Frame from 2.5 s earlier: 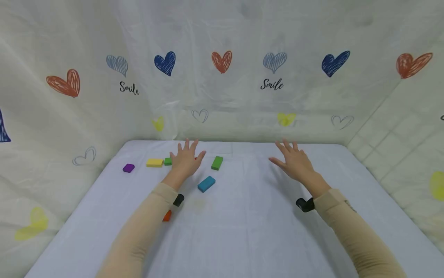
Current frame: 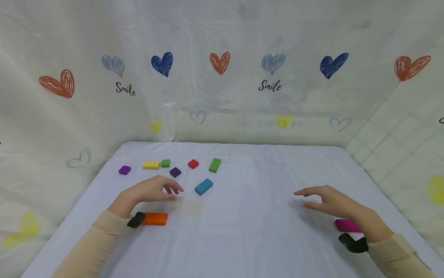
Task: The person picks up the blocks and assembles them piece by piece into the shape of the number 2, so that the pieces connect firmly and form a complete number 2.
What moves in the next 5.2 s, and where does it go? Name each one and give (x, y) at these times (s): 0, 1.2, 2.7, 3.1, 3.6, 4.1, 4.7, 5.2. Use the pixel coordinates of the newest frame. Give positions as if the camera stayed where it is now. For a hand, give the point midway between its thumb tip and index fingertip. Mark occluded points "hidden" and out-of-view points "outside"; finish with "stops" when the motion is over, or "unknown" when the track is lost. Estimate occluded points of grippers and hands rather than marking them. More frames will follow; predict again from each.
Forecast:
long orange block: (153, 219) (153, 219) (156, 217) (160, 215) (166, 214) (172, 214) (177, 214) (183, 214)
magenta block: (349, 225) (349, 225) (348, 225) (342, 223) (334, 222) (324, 223) (314, 221) (306, 217)
left hand: (185, 197) (170, 220) (165, 219) (169, 217) (176, 215) (182, 215) (188, 216) (193, 216)
right hand: (304, 201) (335, 219) (351, 227) (344, 225) (335, 224) (327, 225) (316, 223) (307, 220)

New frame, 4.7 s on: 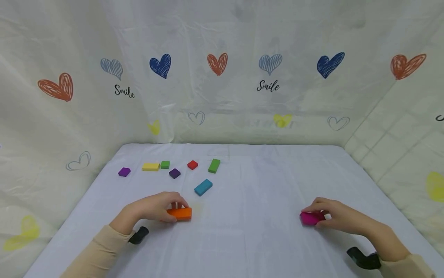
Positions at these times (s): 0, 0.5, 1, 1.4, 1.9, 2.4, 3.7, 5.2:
long orange block: (176, 215) (182, 214) (187, 215) (192, 213) (198, 216) (204, 217) (211, 215) (216, 211)
magenta block: (313, 219) (304, 216) (296, 218) (290, 217) (284, 217) (276, 217) (260, 214) (248, 211)
left hand: (187, 216) (192, 216) (198, 217) (203, 216) (209, 217) (215, 219) (221, 217) (227, 213)
right hand: (315, 222) (306, 219) (298, 221) (292, 220) (287, 219) (278, 219) (263, 218) (250, 215)

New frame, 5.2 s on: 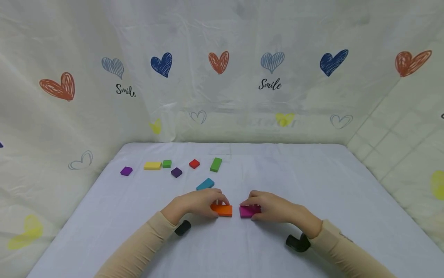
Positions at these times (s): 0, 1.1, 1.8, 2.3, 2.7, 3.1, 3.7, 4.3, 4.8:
left hand: (229, 212) (222, 213) stops

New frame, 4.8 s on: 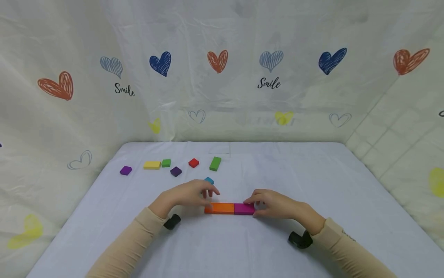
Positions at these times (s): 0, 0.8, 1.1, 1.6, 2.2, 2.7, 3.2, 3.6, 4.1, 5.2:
blue block: (209, 181) (209, 181) (209, 181) (206, 185) (209, 186) (210, 187) (212, 187) (212, 189) (215, 190) (215, 193)
left hand: (220, 201) (208, 180) (208, 180) (209, 182) (213, 184) (215, 185) (217, 185) (217, 187) (220, 188) (220, 191)

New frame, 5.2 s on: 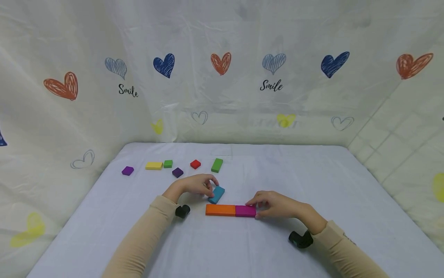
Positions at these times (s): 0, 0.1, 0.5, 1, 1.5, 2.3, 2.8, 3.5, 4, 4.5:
left hand: (222, 192) (222, 192) (221, 192) (223, 192) (223, 193) (223, 193) (223, 192) (221, 184) (215, 165) (218, 161)

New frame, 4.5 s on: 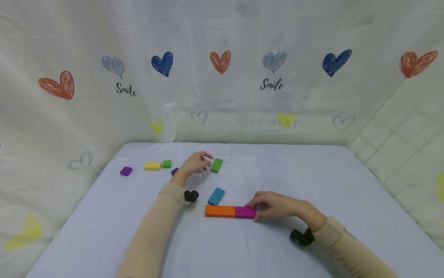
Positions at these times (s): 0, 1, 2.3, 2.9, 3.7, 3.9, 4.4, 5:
long green block: (216, 165) (217, 166) (218, 169) (219, 171) (221, 174) (221, 175) (222, 176) (223, 179)
left hand: (218, 161) (220, 162) (224, 166) (224, 168) (225, 171) (226, 172) (227, 174) (227, 177)

